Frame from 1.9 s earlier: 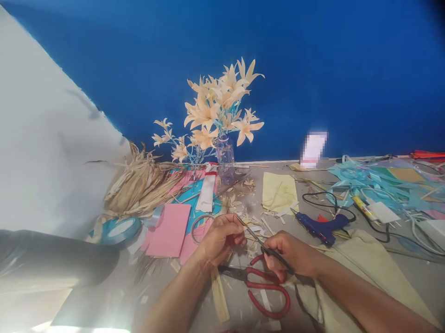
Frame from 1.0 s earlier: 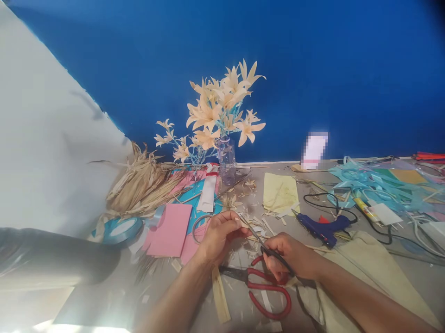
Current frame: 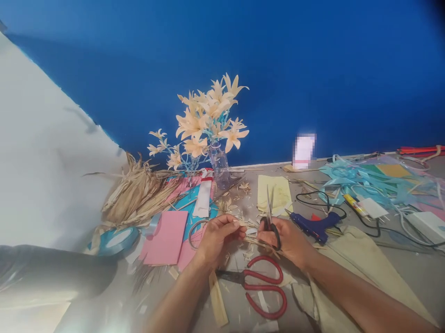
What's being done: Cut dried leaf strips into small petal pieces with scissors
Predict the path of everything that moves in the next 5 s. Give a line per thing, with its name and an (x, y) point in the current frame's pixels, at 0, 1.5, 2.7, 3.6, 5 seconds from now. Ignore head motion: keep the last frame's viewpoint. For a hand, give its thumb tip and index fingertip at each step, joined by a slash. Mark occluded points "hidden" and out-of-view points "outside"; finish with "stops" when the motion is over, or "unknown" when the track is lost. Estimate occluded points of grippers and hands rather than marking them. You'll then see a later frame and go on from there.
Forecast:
black-handled scissors: (269, 220) (274, 222) (283, 208) (260, 242) (265, 218)
small dried leaf piece: (243, 225) (258, 246) (257, 219) hidden hidden
left hand: (242, 223)/(238, 226) (258, 246)/(259, 248) (255, 207)/(248, 212) (255, 244)/(256, 229) (231, 205)/(233, 209)
right hand: (257, 234)/(263, 237) (262, 251)/(269, 241) (267, 220)/(271, 219) (255, 260)/(262, 262) (260, 231)/(271, 233)

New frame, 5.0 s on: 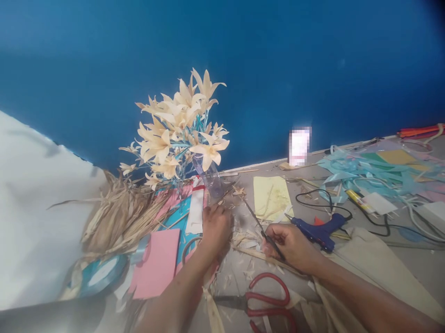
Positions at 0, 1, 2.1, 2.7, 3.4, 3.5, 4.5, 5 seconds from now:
left hand: (227, 217)/(230, 220) (232, 217)/(234, 215) (228, 216)/(230, 221) (234, 192)/(238, 191) (230, 213)/(231, 215) (231, 210)/(232, 212) (223, 200)/(222, 202) (233, 186)/(234, 188)

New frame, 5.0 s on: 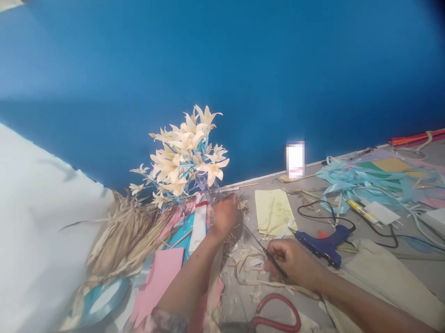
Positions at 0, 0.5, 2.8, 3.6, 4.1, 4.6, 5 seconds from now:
black-handled scissors: (266, 253) (259, 262) (267, 302) (270, 295) (290, 287) (280, 316) (279, 313)
wide dried leaf strip: hidden (214, 324) (233, 308) (212, 318) (221, 302) (228, 289) (234, 279)
left hand: (235, 201)/(236, 202) (213, 265)/(218, 279) (221, 303)/(225, 319) (214, 307)/(219, 327) unknown
right hand: (261, 267)/(273, 267) (261, 278)/(275, 276) (261, 309)/(267, 295) (280, 290)/(278, 286) (307, 284)/(298, 275) (297, 290)/(289, 290) (309, 268)/(308, 272)

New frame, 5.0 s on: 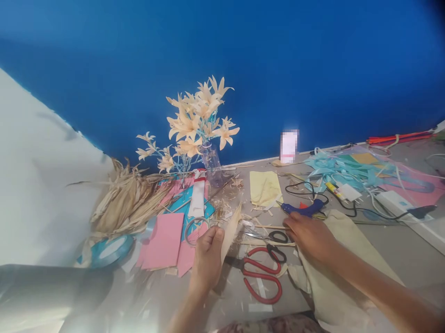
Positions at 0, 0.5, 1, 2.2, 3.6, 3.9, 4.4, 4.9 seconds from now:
wide dried leaf strip: (230, 231) (236, 226) (230, 224) (238, 235) (245, 226) (253, 227) (249, 236) (241, 245)
thin wooden stick: (277, 228) (264, 230) (262, 228) (297, 192) hidden (243, 221) (243, 234) (249, 249)
left hand: (220, 229)/(217, 247) (223, 224)/(225, 239) (220, 221)/(222, 236) (217, 241)/(221, 256) (226, 238)/(231, 248) (240, 237)/(242, 247) (244, 244)/(241, 250) (250, 251)/(248, 254)
right hand: (289, 229)/(288, 233) (274, 230)/(266, 236) (263, 228)/(267, 239) (296, 195)/(300, 221) unknown

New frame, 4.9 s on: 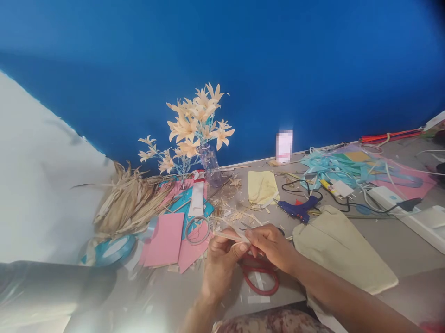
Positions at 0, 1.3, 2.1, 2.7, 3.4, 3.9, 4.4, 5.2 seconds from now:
wide dried leaf strip: (238, 238) (245, 235) (237, 233) (246, 240) (223, 245) (247, 244) (245, 237) (238, 238)
thin wooden stick: (243, 237) (238, 237) (251, 221) (241, 240) (297, 210) (244, 241) (256, 235) (274, 225)
left hand: (246, 243)/(245, 246) (240, 240)/(238, 247) (229, 241)/(229, 246) (243, 246)/(246, 250) (226, 249)/(224, 259) (243, 250)/(239, 261) (242, 243)/(238, 252) (242, 244)/(236, 251)
right hand: (246, 231)/(256, 260) (253, 238)/(256, 258) (262, 231)/(256, 242) (251, 241)/(255, 262) (287, 220)/(292, 244) (249, 235)/(258, 260) unknown

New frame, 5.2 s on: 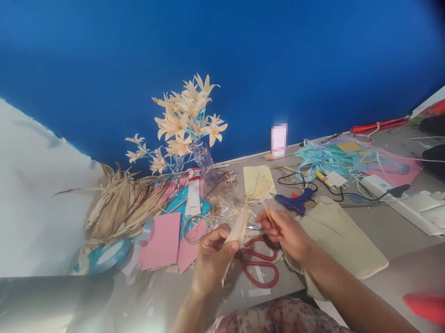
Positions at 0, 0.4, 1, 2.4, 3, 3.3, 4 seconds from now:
wide dried leaf strip: (236, 236) (243, 240) (245, 252) (246, 248) (248, 243) (245, 211) (239, 212)
thin wooden stick: (271, 220) (262, 233) (259, 227) (262, 214) (254, 225) (274, 183) (234, 225)
left hand: (240, 242)/(235, 249) (247, 248)/(239, 254) (245, 231)/(243, 243) (240, 222)/(240, 231) (231, 235)/(232, 236) (222, 219)/(223, 233) (233, 225)/(235, 241)
right hand: (267, 210)/(260, 225) (251, 237)/(257, 241) (247, 234)/(257, 246) (248, 216)/(248, 227) (258, 238)/(257, 241) (268, 188)/(258, 190) (238, 219)/(249, 250)

